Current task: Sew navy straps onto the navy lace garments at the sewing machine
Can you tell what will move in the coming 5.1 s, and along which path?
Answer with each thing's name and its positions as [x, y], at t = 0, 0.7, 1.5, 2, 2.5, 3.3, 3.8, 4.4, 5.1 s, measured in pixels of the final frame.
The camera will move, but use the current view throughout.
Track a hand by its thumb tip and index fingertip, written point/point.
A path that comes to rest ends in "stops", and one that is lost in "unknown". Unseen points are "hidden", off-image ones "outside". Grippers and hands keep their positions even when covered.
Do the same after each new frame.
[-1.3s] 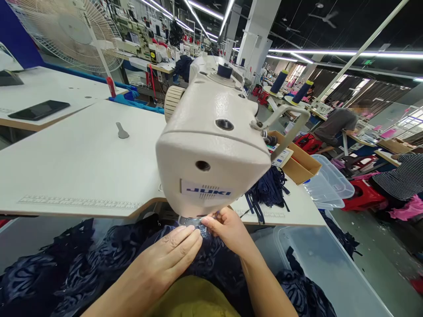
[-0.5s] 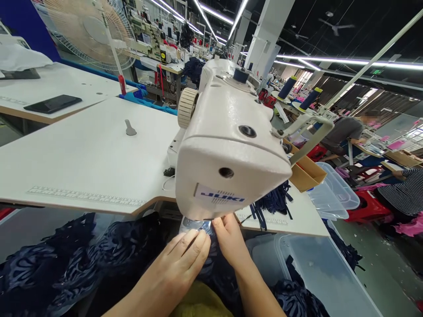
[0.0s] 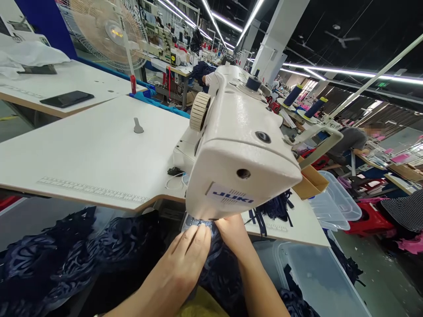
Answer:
navy lace garment: [215, 260] [217, 262] [218, 262] [214, 264] [217, 266] [216, 262] [215, 261] [209, 258] [196, 280]
left hand: [198, 248]/[210, 232] [205, 245]/[213, 228] [207, 242]/[209, 226] [205, 244]/[207, 228] [207, 244]/[209, 230] [208, 242]/[211, 226] [204, 241]/[209, 225] [199, 242]/[207, 229] [195, 246]/[206, 239]
right hand: [211, 212]/[206, 218] [213, 211]/[202, 208] [211, 211]/[199, 208] unknown

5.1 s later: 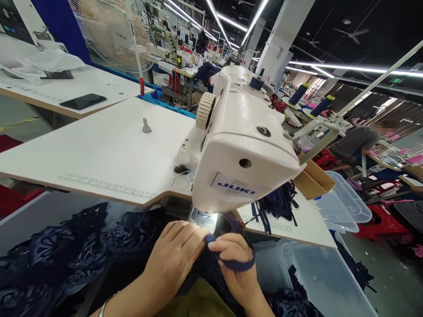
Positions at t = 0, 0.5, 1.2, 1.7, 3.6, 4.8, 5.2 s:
navy lace garment: [202, 269] [199, 272] [192, 256] [192, 260] [198, 270] [197, 269] [194, 261]
navy strap: [237, 263] [236, 277] [270, 238] [287, 220] [209, 254] [234, 266] [234, 265]
left hand: [200, 237]/[210, 232] [200, 240]/[205, 241] [129, 248]/[119, 256] [161, 225]/[164, 222] [200, 267]/[197, 277] [203, 256]/[207, 264] [204, 258]/[203, 258]
right hand: [221, 258]/[220, 262] [217, 265]/[217, 269] unknown

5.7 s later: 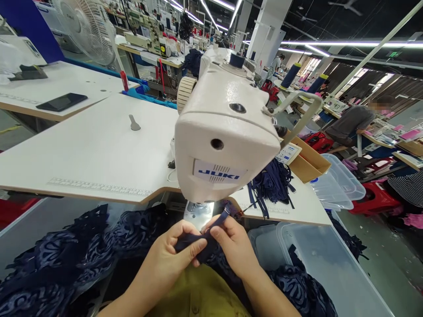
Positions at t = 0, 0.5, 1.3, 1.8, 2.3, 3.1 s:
navy lace garment: [197, 247] [196, 246] [198, 256] [192, 246] [198, 243] [210, 241]
navy strap: [221, 218] [217, 220] [226, 237] [216, 219] [209, 212] hidden
left hand: [205, 240]/[198, 241] [205, 239]/[198, 241] [192, 250]/[200, 252] [199, 237]/[195, 240] [190, 237]/[188, 219] [203, 232]/[209, 216]
right hand: [212, 227]/[208, 229] [206, 237]/[207, 226] [213, 244]/[213, 243] [205, 232]/[201, 229] [207, 221]/[208, 216] [213, 196]/[210, 200]

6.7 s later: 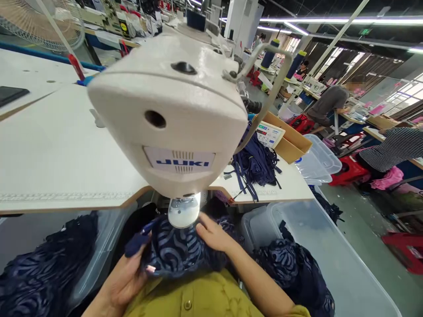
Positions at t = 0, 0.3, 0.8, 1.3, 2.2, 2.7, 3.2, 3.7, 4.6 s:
navy lace garment: [184, 249] [180, 250] [202, 251] [206, 243] [187, 244] [193, 236] [199, 233] stops
left hand: [151, 233]/[171, 222] [150, 230]/[158, 243] [181, 241]/[185, 246] [195, 245]/[199, 243] [176, 306]/[183, 252] [169, 229]/[188, 215] [175, 224]/[192, 210] [170, 222]/[190, 207] [169, 220]/[186, 207]
right hand: [195, 229]/[191, 227] [194, 244]/[194, 246] [201, 215]/[200, 231] [206, 211]/[203, 222] [173, 296]/[166, 292] [192, 208]/[196, 208] [201, 194]/[200, 194] [202, 192]/[197, 194] [199, 191]/[192, 194]

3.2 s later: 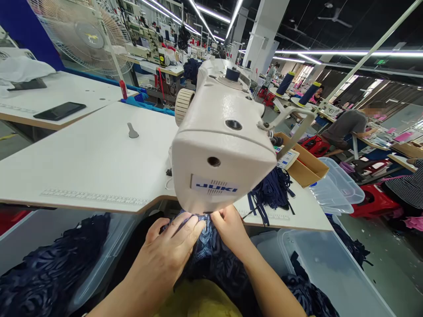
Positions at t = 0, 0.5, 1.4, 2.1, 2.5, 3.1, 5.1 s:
left hand: [188, 238]/[205, 225] [184, 235]/[203, 221] [184, 232]/[199, 221] [205, 244]/[204, 222] [188, 247]/[207, 230] [194, 242]/[205, 222] [187, 276]/[208, 254]
right hand: [214, 209]/[213, 209] [215, 207]/[210, 209] [212, 206]/[205, 208] [216, 207]/[213, 210] [213, 213]/[213, 212] [215, 209]/[212, 209] [225, 223]/[226, 226]

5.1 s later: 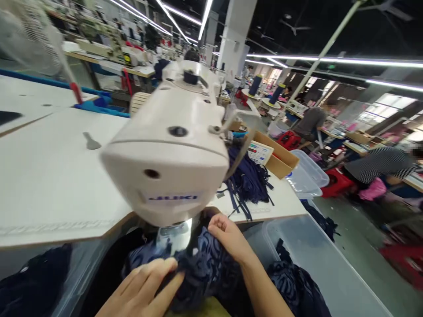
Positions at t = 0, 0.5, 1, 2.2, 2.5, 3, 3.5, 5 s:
navy lace garment: [195, 269] [201, 267] [207, 266] [180, 272] [183, 271] [178, 272] [179, 275] [191, 270]
navy strap: hidden hidden [254, 189] [198, 219] [199, 216] [200, 215] [193, 220] hidden
right hand: [207, 228]/[209, 231] [249, 185]/[245, 183] [259, 183]/[257, 187] [189, 222]/[194, 233] [192, 222]/[193, 222] [192, 221]/[193, 216] [193, 218]/[191, 213] [187, 207]/[184, 210]

